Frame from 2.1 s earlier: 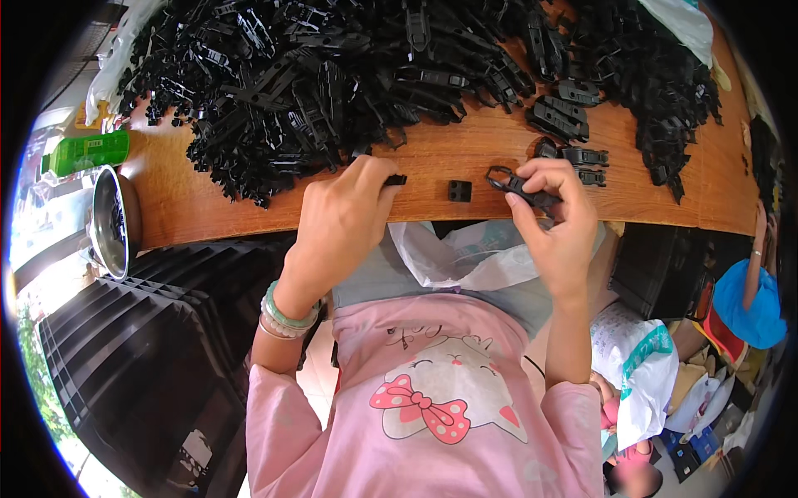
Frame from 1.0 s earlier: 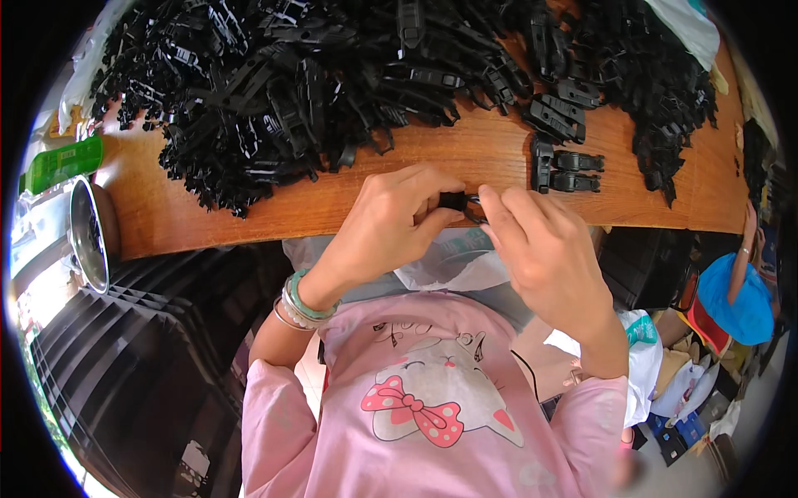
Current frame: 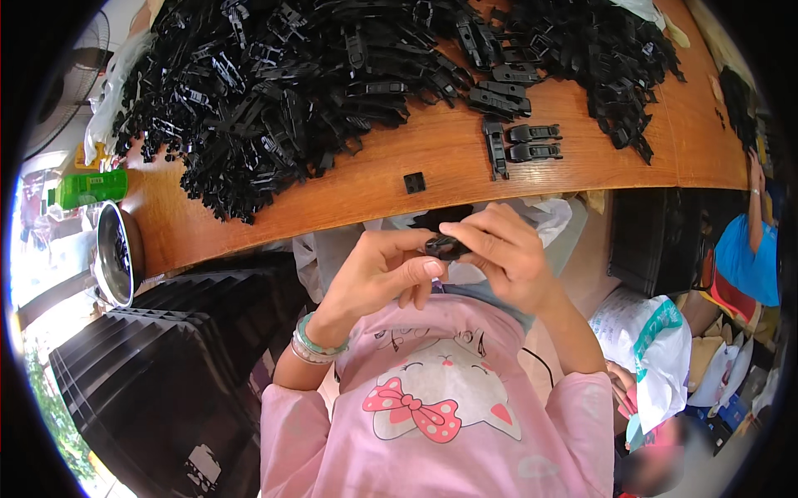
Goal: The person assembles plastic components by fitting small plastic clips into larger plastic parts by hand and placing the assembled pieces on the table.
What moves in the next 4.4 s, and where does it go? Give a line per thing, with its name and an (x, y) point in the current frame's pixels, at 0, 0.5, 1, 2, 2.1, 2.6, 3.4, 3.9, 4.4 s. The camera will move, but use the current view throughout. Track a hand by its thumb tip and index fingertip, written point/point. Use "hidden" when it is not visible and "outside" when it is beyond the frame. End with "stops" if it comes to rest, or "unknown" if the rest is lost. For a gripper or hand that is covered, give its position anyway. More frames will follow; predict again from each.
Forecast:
black plastic toy car body: (449, 247) (430, 259) (451, 251) (471, 231) (457, 241) (484, 239) hidden hidden hidden
black plastic toy car body: (496, 148) (496, 148) (496, 148) (496, 148) (496, 148) (496, 148) (465, 163) (470, 192) (496, 213)
black plastic window insert: hidden hidden (566, 83) (494, 230) (493, 231) hidden hidden hidden hidden
black plastic window insert: hidden hidden hidden hidden hidden hidden (553, 105) (492, 193) hidden
left hand: (438, 257)/(446, 267) (442, 266)/(443, 273) (435, 253)/(433, 269) (461, 224)/(469, 251) (481, 238)/(479, 252) (474, 184)/(484, 165) (464, 168)/(456, 149) (468, 184)/(459, 157) (507, 208)/(498, 208)
right hand: (462, 259)/(446, 228) (459, 278)/(444, 247) (563, 108)/(563, 99) (487, 252)/(483, 217) (480, 257)/(474, 224) (490, 248)/(489, 222) (557, 120)/(561, 94) (508, 214)/(505, 182) (514, 241)/(522, 206)

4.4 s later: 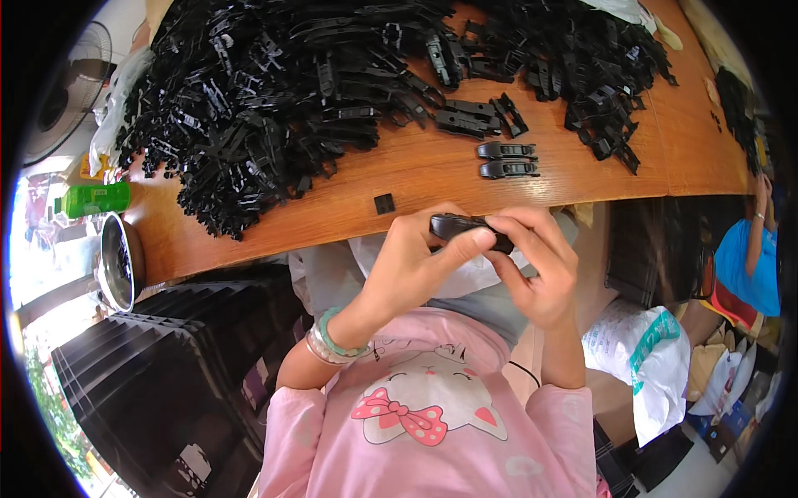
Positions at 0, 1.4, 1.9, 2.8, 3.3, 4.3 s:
black plastic toy car body: (507, 169) (454, 225) (473, 234) (495, 253) (471, 109) hidden
black plastic toy car body: (505, 151) (505, 151) (505, 151) (505, 151) (498, 191) (474, 189)
black plastic window insert: (509, 115) (511, 228) (494, 239) hidden hidden hidden
left hand: (477, 226)/(470, 225) (468, 239)/(460, 197) (466, 241)/(453, 232) (497, 190)/(486, 170) (489, 209)/(482, 189) (472, 199)/(467, 179)
right hand: (488, 258)/(492, 224) (501, 248)/(505, 206) (479, 263)/(481, 223) (483, 267)/(485, 235) (480, 122)/(479, 107) (550, 87)/(558, 73)

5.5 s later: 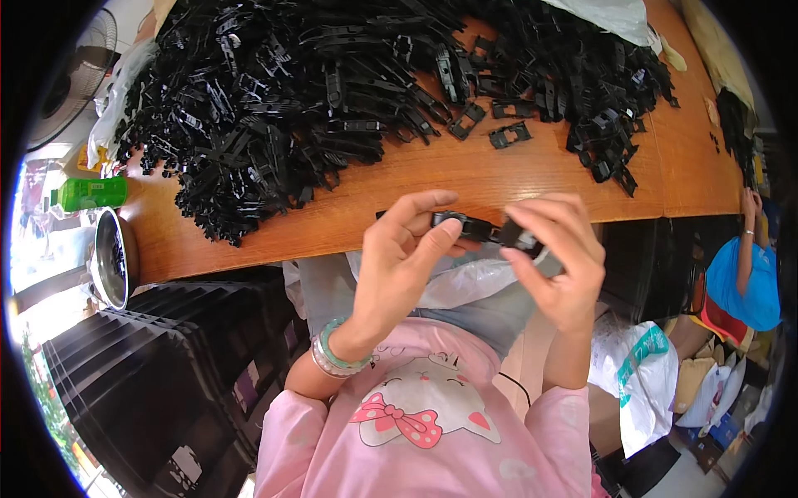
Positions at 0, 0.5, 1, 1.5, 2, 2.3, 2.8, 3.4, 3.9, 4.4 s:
black plastic toy car body: (466, 227) (448, 255) (442, 252) (458, 268) hidden hidden hidden hidden hidden hidden
black plastic toy car body: hidden hidden hidden hidden hidden (389, 147) (467, 179) (447, 203) (413, 221) (404, 216)
small black plastic clip: hidden hidden hidden hidden hidden (341, 198) (352, 207) (396, 222) (404, 227) (401, 217)
black plastic window insert: (520, 239) (483, 260) hidden hidden hidden hidden hidden hidden hidden hidden
left hand: (456, 223)/(455, 199) (473, 263)/(469, 262) (401, 212)/(455, 245) (391, 241)/(381, 241) (339, 212)/(332, 206) (339, 215)/(334, 197) (340, 218)/(342, 202) (405, 235)/(398, 215) (404, 237)/(402, 212) (403, 229)/(405, 206)
right hand: (513, 245)/(521, 201) (469, 274)/(469, 232) (446, 270)/(453, 223) (461, 282)/(460, 251) (372, 157)/(366, 132) (403, 144)/(396, 132) (477, 192)/(481, 165) (450, 214)/(449, 181) (435, 245)/(425, 211) (431, 230)/(419, 201)

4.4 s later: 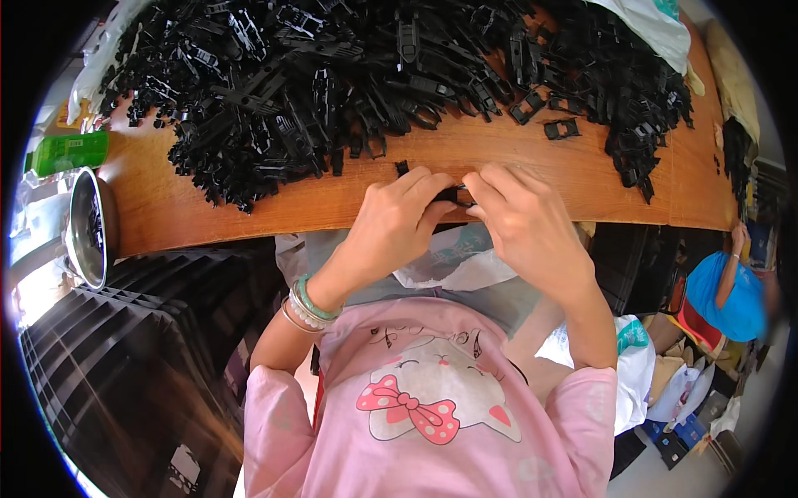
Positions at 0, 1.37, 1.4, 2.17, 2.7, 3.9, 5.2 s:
black plastic toy car body: (464, 195) (548, 145) stops
black plastic toy car body: hidden hidden hidden (492, 160) (503, 184) (465, 201) (567, 180)
small black plastic clip: (401, 168) (407, 173) (407, 172) (444, 190) (441, 190) (447, 202) hidden
left hand: (445, 207)/(453, 183) (399, 180)/(404, 162) (399, 181)/(402, 163) (439, 202)/(440, 181) (442, 205)/(441, 180) (440, 215)/(446, 190) (338, 173)/(335, 162)
right hand: (477, 211)/(471, 181) (545, 115)/(538, 103) (544, 116)/(538, 104) (487, 171)/(501, 145) (519, 192)/(524, 151) (485, 221)/(483, 194) (559, 181)/(571, 160)

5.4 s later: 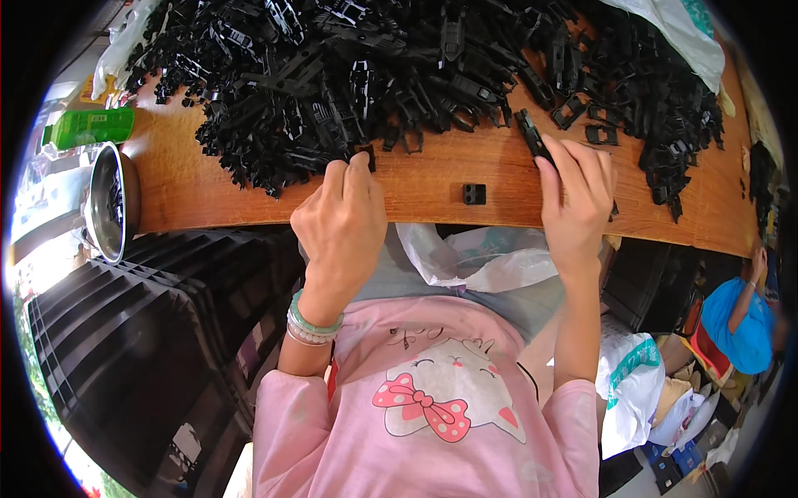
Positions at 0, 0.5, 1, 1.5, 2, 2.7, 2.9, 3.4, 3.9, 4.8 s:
black plastic toy car body: (534, 138) (534, 165) (530, 200) (517, 206) (507, 205) (501, 251) (489, 255) (574, 183) stops
black plastic toy car body: hidden hidden hidden hidden hidden hidden hidden hidden (445, 142) (520, 214)
small black plastic clip: (367, 158) (393, 183) (476, 196) (478, 202) (483, 203) hidden hidden hidden hidden hidden
small black plastic clip: hidden hidden hidden hidden hidden hidden hidden hidden (415, 180) (477, 203)
left hand: (363, 174)/(364, 157) (379, 182)/(392, 164) (472, 212)/(475, 184) (472, 215)/(479, 187) (476, 219)/(483, 196) (494, 267)/(487, 266) (496, 271)/(486, 265) (401, 170)/(393, 163) (413, 189)/(413, 169) (474, 216)/(482, 190)
right hand: (543, 163)/(553, 139) (521, 182)/(535, 162) (513, 208)/(527, 183) (514, 226)/(518, 191) (513, 231)/(514, 195) (500, 273)/(504, 233) (500, 276)/(501, 241) (483, 174)/(471, 152) (466, 171)/(465, 156) (510, 231)/(515, 194)

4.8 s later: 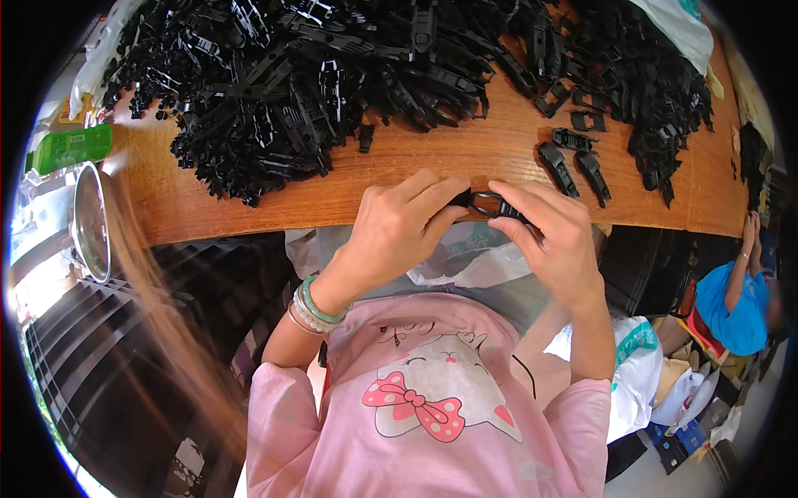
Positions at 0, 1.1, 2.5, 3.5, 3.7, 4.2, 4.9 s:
black plastic toy car body: (505, 208) (487, 245) hidden (563, 174) stops
black plastic toy car body: hidden hidden (499, 126) (470, 194) (466, 200) (457, 187) (481, 244)
small black plastic clip: (365, 137) (365, 137) (435, 142) (442, 192) (443, 198) (439, 185) hidden
left hand: (457, 212)/(464, 185) (491, 263)/(485, 257) (438, 157)/(435, 136) (439, 208)/(440, 181) (439, 210)/(442, 184) (435, 198)/(441, 171) (484, 262)/(477, 259)
right hand: (496, 226)/(499, 187) (495, 260)/(489, 222) (513, 138)/(504, 116) (492, 217)/(488, 190) (491, 223)/(484, 193) (475, 205)/(472, 181) (489, 259)/(486, 232)

